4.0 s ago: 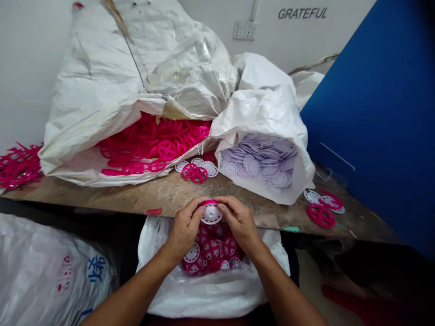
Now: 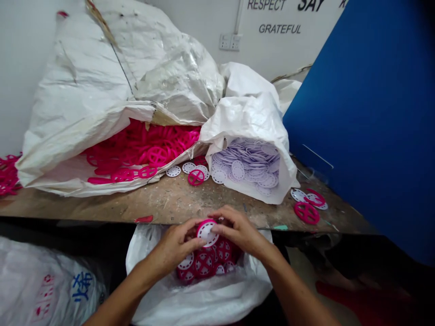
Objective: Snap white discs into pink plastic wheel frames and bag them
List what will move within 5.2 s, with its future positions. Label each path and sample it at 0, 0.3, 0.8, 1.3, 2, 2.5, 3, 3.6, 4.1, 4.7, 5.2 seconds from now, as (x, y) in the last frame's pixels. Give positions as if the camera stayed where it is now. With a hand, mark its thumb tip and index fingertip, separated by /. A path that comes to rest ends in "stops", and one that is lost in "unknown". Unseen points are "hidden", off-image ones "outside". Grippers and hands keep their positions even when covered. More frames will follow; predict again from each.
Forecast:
pink wheel frame: (207, 226) (182, 254) (182, 254) hidden hidden hidden hidden hidden hidden hidden hidden
white slotted disc: (208, 234) (185, 258) (185, 258) (185, 258) (185, 258) hidden hidden hidden hidden hidden hidden
pink wheel frame: (196, 177) (195, 176) (198, 198) (206, 215) (207, 223) (183, 257) (183, 257) (183, 257) hidden hidden hidden
white slotted disc: hidden (219, 177) (219, 194) (209, 220) (208, 229) (185, 258) (185, 258) (185, 258) (185, 258) (185, 258) hidden
pink wheel frame: hidden hidden hidden hidden hidden hidden hidden (200, 193) (208, 210) (208, 219) (179, 255)
white slotted disc: hidden hidden hidden hidden hidden (241, 170) (239, 188) (217, 203) (208, 218) (208, 222) (183, 257)
left hand: (204, 234)/(207, 221) (192, 180)/(192, 167) (196, 195)/(195, 190) (204, 218)/(207, 207) (207, 234)/(210, 224) (146, 163)/(148, 156) (155, 162)/(160, 153) (197, 191)/(195, 189) (207, 211)/(210, 204) (209, 228)/(210, 218) (173, 180)/(175, 179)
right hand: (214, 222)/(209, 212) (221, 178)/(218, 167) (223, 189)/(221, 184) (221, 215)/(210, 207) (214, 227)/(210, 214) (238, 176)/(240, 170) (243, 188)/(240, 185) (225, 204)/(223, 201) (219, 212)/(210, 206) (215, 224)/(212, 215) (233, 167)/(235, 163)

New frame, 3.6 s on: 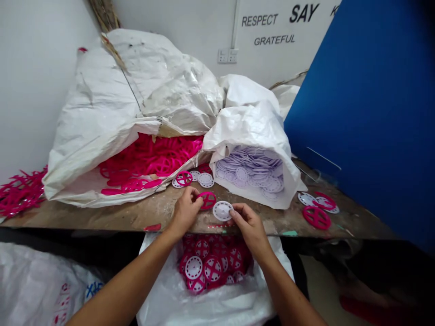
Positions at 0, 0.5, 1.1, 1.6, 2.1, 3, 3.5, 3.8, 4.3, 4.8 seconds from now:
pink wheel frame: (206, 200) (214, 217) (214, 226) (188, 263) (188, 263) hidden hidden hidden hidden hidden
white slotted disc: (223, 210) (215, 225) (215, 229) (192, 267) (192, 267) (192, 267) (192, 267) (192, 267) hidden hidden
pink wheel frame: (184, 178) (184, 178) (184, 178) (179, 185) (203, 202) (211, 227) (193, 276) (193, 276) (193, 276) hidden
white slotted disc: hidden hidden hidden hidden (212, 204) (215, 230) (193, 276) (193, 276) (193, 276) hidden
pink wheel frame: hidden hidden hidden hidden hidden hidden (151, 181) (176, 196) (202, 223) (204, 219)
white slotted disc: hidden hidden hidden hidden hidden hidden hidden (240, 176) (224, 202) (207, 226)
left hand: (203, 198)/(201, 197) (213, 218)/(216, 211) (216, 235)/(217, 225) (179, 188)/(181, 187) (199, 202)/(199, 201) (210, 235)/(211, 220) (152, 186)/(153, 184) (171, 197)/(173, 197) (202, 214)/(203, 210) (204, 217)/(209, 212)
right hand: (231, 210)/(229, 208) (224, 218)/(216, 212) (222, 231)/(219, 221) (237, 173)/(239, 168) (217, 202)/(215, 190) (219, 223)/(215, 213) (234, 174)/(237, 171) (237, 175)/(239, 170) (226, 205)/(226, 195) (215, 218)/(208, 214)

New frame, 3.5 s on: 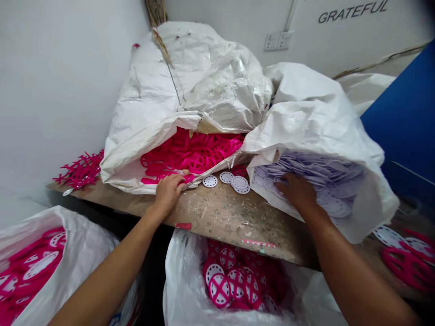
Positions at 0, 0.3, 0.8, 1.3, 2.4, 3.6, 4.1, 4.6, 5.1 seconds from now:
pink wheel frame: (185, 177) (212, 200) (240, 239) (244, 235) hidden hidden hidden hidden hidden
white slotted disc: hidden (285, 187) (272, 220) (247, 244) hidden hidden hidden hidden hidden
pink wheel frame: hidden hidden hidden hidden (154, 182) (245, 226) (249, 231) (254, 238) (252, 254)
white slotted disc: hidden hidden hidden hidden hidden (260, 235) (250, 242) (256, 245) (252, 261)
left hand: (185, 183)/(187, 181) (207, 201)/(207, 200) (242, 229)/(241, 223) (245, 234)/(249, 226) (168, 187)/(171, 180) (248, 228)/(244, 214) (248, 235)/(250, 225) (256, 249)/(251, 234) (254, 271)/(252, 249)
right hand: (276, 183)/(280, 180) (281, 186)/(285, 180) (275, 225)/(274, 212) (258, 238)/(249, 230) (277, 199)/(279, 193) (275, 234)/(271, 222) (262, 237)/(252, 228) (267, 236)/(261, 236) (260, 265)/(255, 250)

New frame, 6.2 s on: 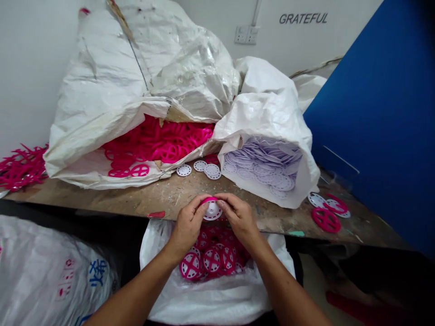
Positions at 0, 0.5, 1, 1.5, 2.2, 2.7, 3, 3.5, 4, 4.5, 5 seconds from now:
pink wheel frame: (210, 202) (216, 207) (212, 222) (212, 222) (212, 237) hidden hidden hidden hidden hidden hidden
white slotted disc: (212, 210) (216, 211) (212, 219) (212, 219) (213, 235) hidden hidden hidden hidden hidden hidden
pink wheel frame: hidden hidden hidden hidden (160, 193) (158, 193) (186, 200) (209, 220) (207, 215) (212, 221) (216, 259)
white slotted disc: hidden hidden hidden hidden hidden hidden hidden (235, 194) (210, 219) (214, 225) (215, 259)
left hand: (210, 203)/(214, 197) (215, 215)/(214, 206) (136, 166)/(124, 155) (168, 172)/(162, 163) (163, 200)/(167, 194) (157, 199)/(161, 199) (181, 212)/(184, 210) (206, 221)/(202, 210) (205, 217)/(205, 209) (212, 227)/(212, 212) (209, 239)/(212, 223)
right hand: (220, 201)/(212, 197) (222, 217)/(220, 204) unknown

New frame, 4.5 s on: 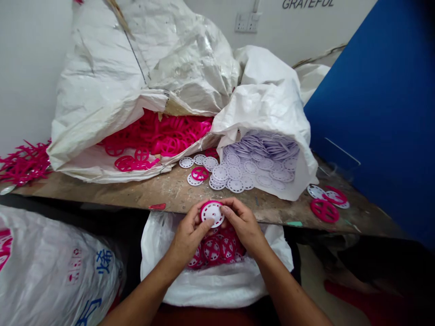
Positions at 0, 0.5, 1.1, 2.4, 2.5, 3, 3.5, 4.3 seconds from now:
pink wheel frame: (211, 211) (214, 246) (214, 246) (214, 246) (214, 246) hidden hidden hidden
white slotted disc: (213, 216) (215, 248) stops
pink wheel frame: (200, 173) (200, 173) (199, 175) (215, 203) (215, 205) hidden hidden hidden
white slotted disc: hidden hidden (236, 178) (216, 212) (217, 210) hidden hidden hidden
pink wheel frame: hidden hidden hidden hidden hidden hidden (152, 162) (207, 197)
white slotted disc: hidden hidden hidden (235, 185) (235, 185) (233, 185) (230, 182) (229, 191)
left hand: (211, 216)/(211, 203) (208, 228)/(211, 213) (198, 180)/(202, 180) (212, 207)/(215, 197) (215, 213)/(215, 201) (188, 210)/(193, 199) (156, 162)/(157, 164) (210, 203)/(202, 196)
right hand: (221, 209)/(216, 206) (221, 216)/(218, 212) (231, 177)/(233, 171) (224, 203)/(219, 202) (224, 207)/(221, 204) (230, 196)/(228, 188) (235, 184)/(235, 175) (235, 194)/(235, 185)

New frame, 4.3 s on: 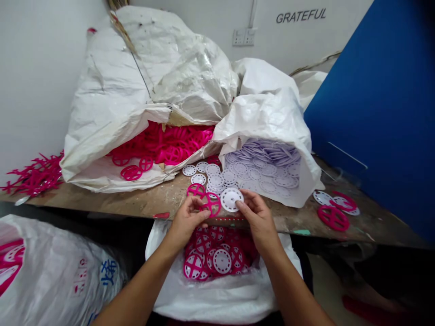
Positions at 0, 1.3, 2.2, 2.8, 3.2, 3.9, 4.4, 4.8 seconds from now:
pink wheel frame: (211, 205) (216, 224) (219, 257) (219, 257) (219, 257) hidden hidden hidden
white slotted disc: (232, 199) (216, 229) (219, 256) (219, 256) (219, 256) hidden hidden hidden
pink wheel frame: (196, 191) (196, 191) (189, 195) (217, 211) (218, 215) hidden hidden hidden
white slotted disc: hidden (249, 190) (252, 192) (218, 219) (219, 220) hidden hidden hidden
pink wheel frame: hidden hidden hidden hidden hidden (127, 172) (161, 172) (213, 207)
white slotted disc: hidden hidden hidden hidden hidden hidden (246, 182) (224, 201)
left hand: (213, 211)/(205, 204) (218, 234)/(219, 222) (194, 197)/(193, 189) (215, 214)/(219, 206) (220, 225)/(218, 213) (133, 176)/(137, 172) (156, 182)/(162, 181) (207, 216)/(214, 208)
right hand: (238, 202)/(238, 192) (223, 232)/(219, 216) (249, 191)/(252, 184) (228, 212)/(222, 208) (228, 218)/(225, 209) (224, 180)/(222, 173) (248, 180)/(246, 180) (228, 195)/(231, 201)

